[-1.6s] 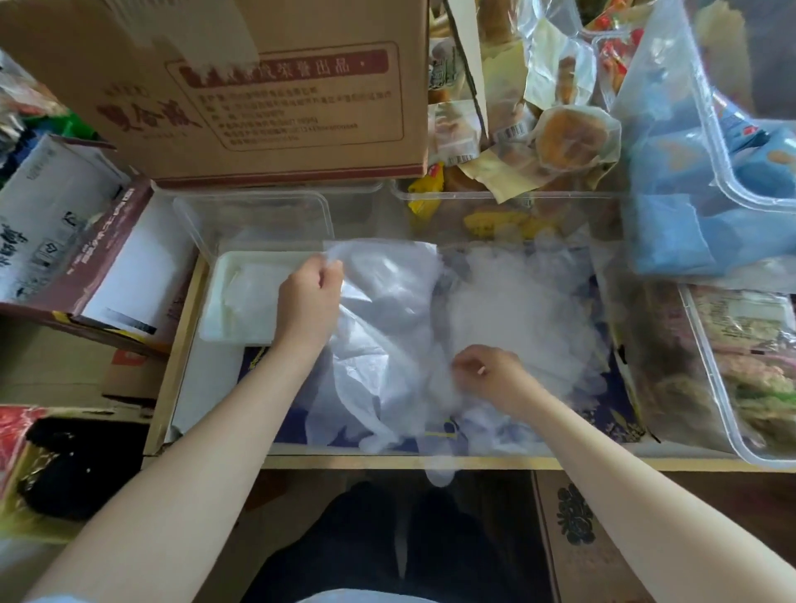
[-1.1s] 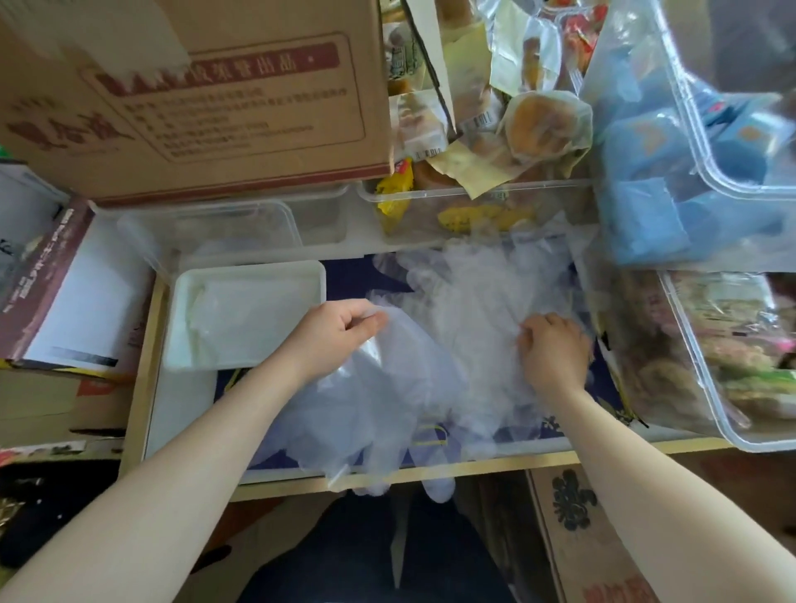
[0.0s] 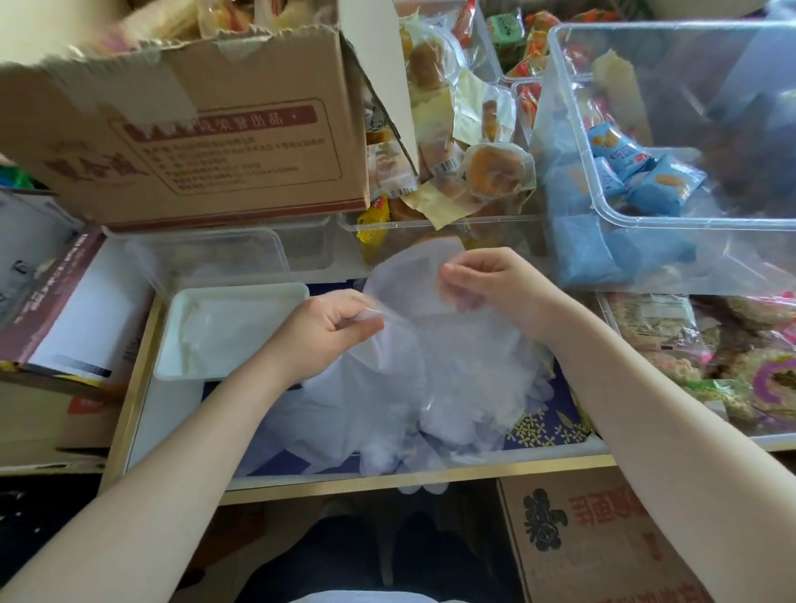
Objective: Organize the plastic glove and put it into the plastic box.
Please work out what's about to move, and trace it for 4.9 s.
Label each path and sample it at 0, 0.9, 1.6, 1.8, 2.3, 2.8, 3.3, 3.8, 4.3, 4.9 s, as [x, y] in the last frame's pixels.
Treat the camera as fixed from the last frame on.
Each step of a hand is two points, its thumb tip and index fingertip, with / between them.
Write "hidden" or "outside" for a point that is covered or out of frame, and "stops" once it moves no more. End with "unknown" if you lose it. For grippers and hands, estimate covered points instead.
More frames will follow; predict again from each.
stack of clear plastic gloves: [354, 392] [329, 334] [322, 338] [324, 333] [293, 306] [279, 314] [283, 321] [301, 337] [335, 330] [362, 315]
left hand: [380, 319]/[386, 327] [289, 256]/[305, 265] [261, 248]/[318, 267] [299, 295]/[313, 301] [257, 260]/[276, 256] [245, 255]/[258, 260] [247, 271]/[249, 277] [266, 278]/[259, 284] [184, 278]/[243, 293] [309, 312]/[312, 297]
right hand: [440, 268]/[438, 289] [384, 268]/[374, 277] [380, 291]/[374, 292] [378, 285]/[373, 285] [350, 328]/[358, 314] [341, 319]/[351, 247] [339, 281]/[357, 212] [317, 331]/[325, 340] [388, 305]/[385, 312] [397, 337]/[390, 323]

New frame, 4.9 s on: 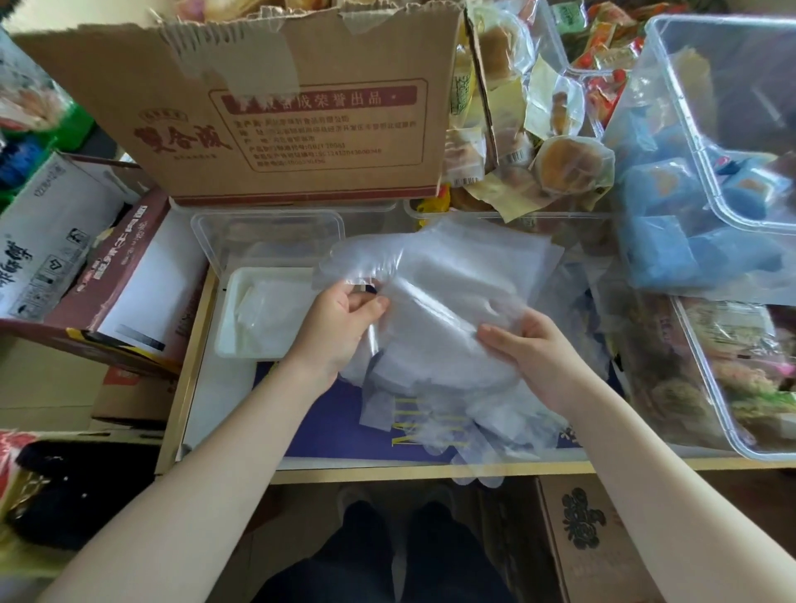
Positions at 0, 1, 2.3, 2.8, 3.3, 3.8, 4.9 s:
stack of clear plastic gloves: [442, 305] [405, 334] [302, 340] [306, 314] [305, 322] [318, 327] [283, 314]
left hand: [386, 299]/[391, 283] [384, 290]/[381, 272] [265, 281]/[264, 276] [267, 293]/[245, 294] [266, 349]/[265, 317] [277, 332]/[262, 322] [472, 329]/[471, 312]
right hand: [475, 329]/[470, 314] [442, 350]/[450, 329] [307, 316]/[313, 315] [341, 282]/[342, 284] [331, 310]/[330, 287] [379, 350]/[372, 327] [531, 338]/[530, 341]

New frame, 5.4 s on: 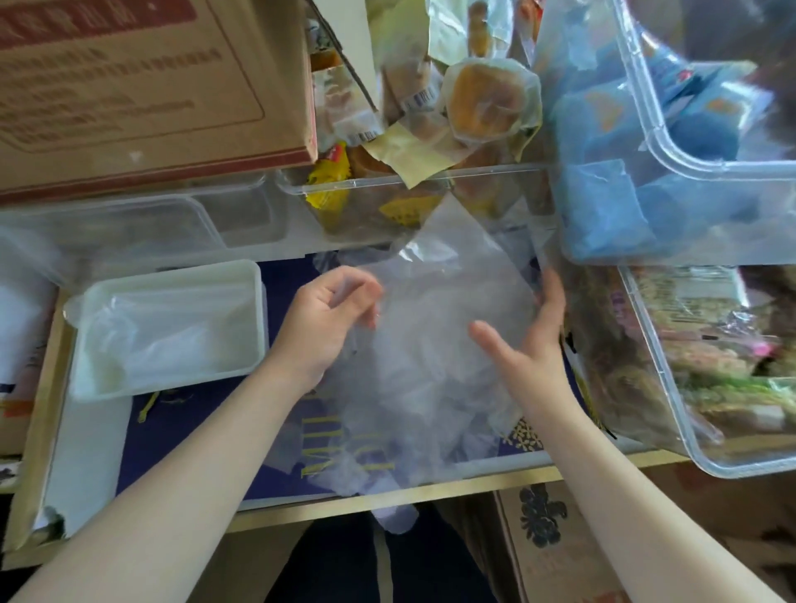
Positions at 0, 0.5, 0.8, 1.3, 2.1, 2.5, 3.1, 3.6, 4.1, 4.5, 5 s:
stack of clear plastic gloves: [442, 323] [377, 306] [328, 361] [192, 395] [175, 392] [222, 405] [279, 414] [219, 401] [218, 362] [214, 257] [217, 241]
clear plastic glove: hidden hidden hidden [382, 390] [374, 322] [385, 312] [410, 352] [350, 294] [327, 324] [395, 280] [242, 228]
left hand: [383, 282]/[384, 299] [315, 341]/[309, 350] [286, 299]/[303, 290] [119, 292]/[128, 320] [176, 315]/[182, 335] [255, 367]/[263, 381] [311, 331]/[348, 340] [266, 270]/[267, 299] [218, 249]/[224, 274] [116, 208]/[161, 223] [122, 191]/[196, 188]
right hand: [468, 314]/[533, 265] [450, 245]/[451, 252] [354, 270]/[364, 288] [343, 366]/[370, 330] [385, 232]/[360, 222] [432, 202]/[417, 226] [358, 314]/[323, 335] [507, 182]/[462, 192] [282, 245]/[324, 248] [404, 161]/[382, 183] [279, 129]/[256, 160]

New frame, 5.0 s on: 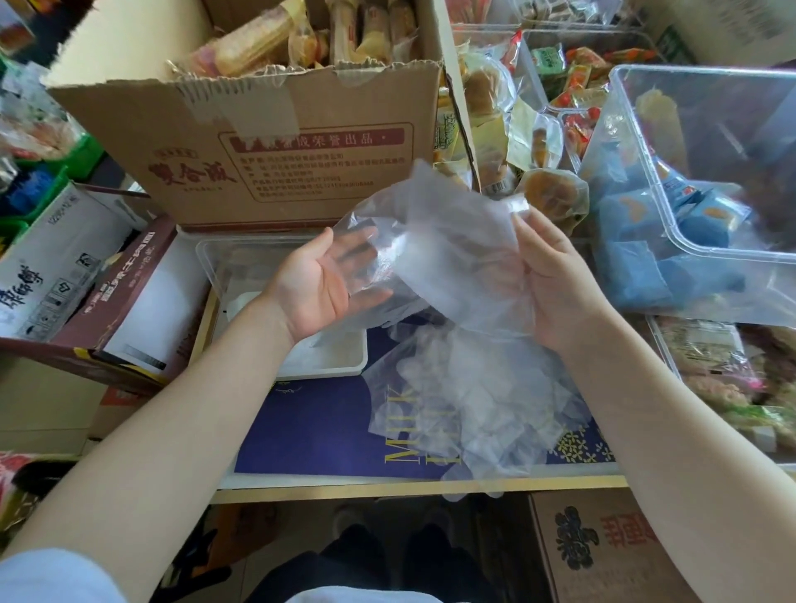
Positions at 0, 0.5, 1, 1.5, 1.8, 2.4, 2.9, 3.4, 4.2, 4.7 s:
stack of clear plastic gloves: [379, 267] [401, 247] [410, 311] [431, 312] [419, 318] [434, 352] [410, 379] [400, 385] [464, 403] [464, 376]
clear plastic glove: [466, 255] [465, 337] hidden hidden hidden hidden hidden hidden hidden hidden
clear plastic glove: hidden hidden hidden hidden hidden hidden hidden [487, 350] [515, 344] [518, 294]
left hand: [331, 231]/[376, 233] [369, 215]/[408, 240] [374, 238]/[432, 277] [412, 273]/[434, 291] [399, 264]/[423, 286] [389, 384]/[394, 375] [375, 321]/[382, 323] [371, 320]/[378, 325] [476, 328]/[484, 331] [433, 298]/[445, 300]
right hand: [496, 212]/[489, 225] [488, 249]/[498, 259] [473, 262]/[472, 265] [460, 272]/[457, 263] [451, 285]/[455, 293] [478, 285]/[476, 308] [444, 370]/[449, 377] [478, 351]/[494, 324] [491, 346]/[500, 321] [545, 272]/[547, 280]

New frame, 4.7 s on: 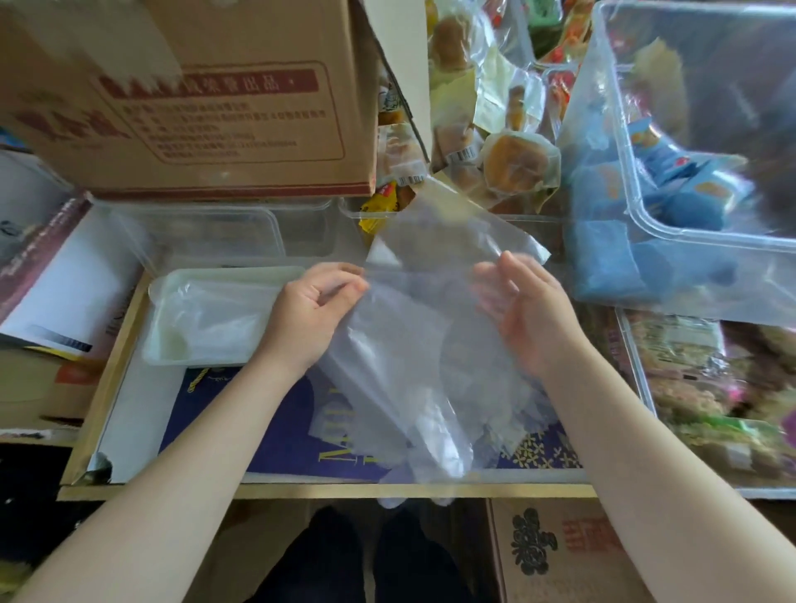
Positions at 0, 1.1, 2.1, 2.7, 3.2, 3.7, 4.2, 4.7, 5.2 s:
stack of clear plastic gloves: [392, 373] [453, 361] [404, 332] [406, 365] [353, 376] [286, 377] [327, 397] [333, 334] [285, 305]
clear plastic glove: hidden hidden hidden hidden hidden [451, 351] [433, 343] [423, 325] [424, 336]
left hand: [362, 282]/[373, 284] [410, 239]/[444, 263] [350, 252]/[392, 253] [362, 352]/[375, 350] [308, 300]/[312, 317] [284, 310]/[293, 316] [351, 335]/[353, 347] [343, 267]/[351, 279] [300, 251]/[292, 264]
right hand: [495, 255]/[493, 264] [394, 301]/[405, 289] [422, 296]/[420, 289] [439, 295]/[441, 296] [383, 370]/[386, 356] [447, 350]/[473, 325] [441, 332]/[443, 336] [449, 296]/[462, 279] [430, 221]/[409, 280]

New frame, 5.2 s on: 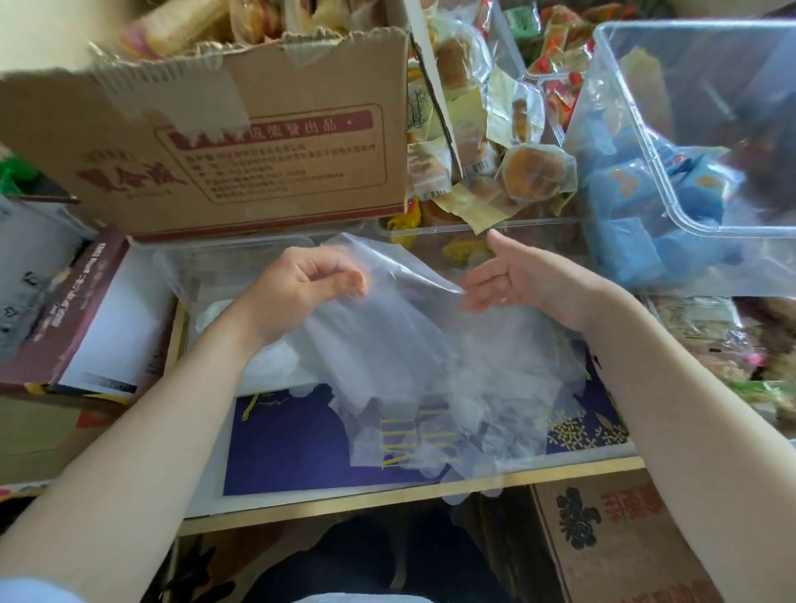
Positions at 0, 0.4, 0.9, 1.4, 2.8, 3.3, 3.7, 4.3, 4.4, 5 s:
stack of clear plastic gloves: [373, 329] [327, 333] [308, 282] [367, 308] [425, 356] [447, 343] [453, 357] [385, 359] [371, 366] [387, 428]
clear plastic glove: [485, 342] [419, 261] [454, 287] hidden hidden hidden hidden hidden hidden hidden
left hand: [380, 278]/[376, 291] [302, 253]/[311, 266] [255, 231]/[263, 235] [324, 277]/[359, 280] [377, 363]/[390, 347] [403, 327]/[416, 335] [405, 391]/[416, 366] [325, 311]/[326, 324] [306, 310]/[308, 330] [386, 359]/[382, 377]
right hand: [482, 237]/[461, 292] [419, 218]/[431, 226] [441, 250]/[455, 262] [332, 326]/[340, 292] [454, 319]/[454, 330] [469, 293]/[472, 313] [471, 295]/[475, 318] [440, 377]/[447, 384] [443, 391]/[449, 399] [482, 347]/[483, 353]

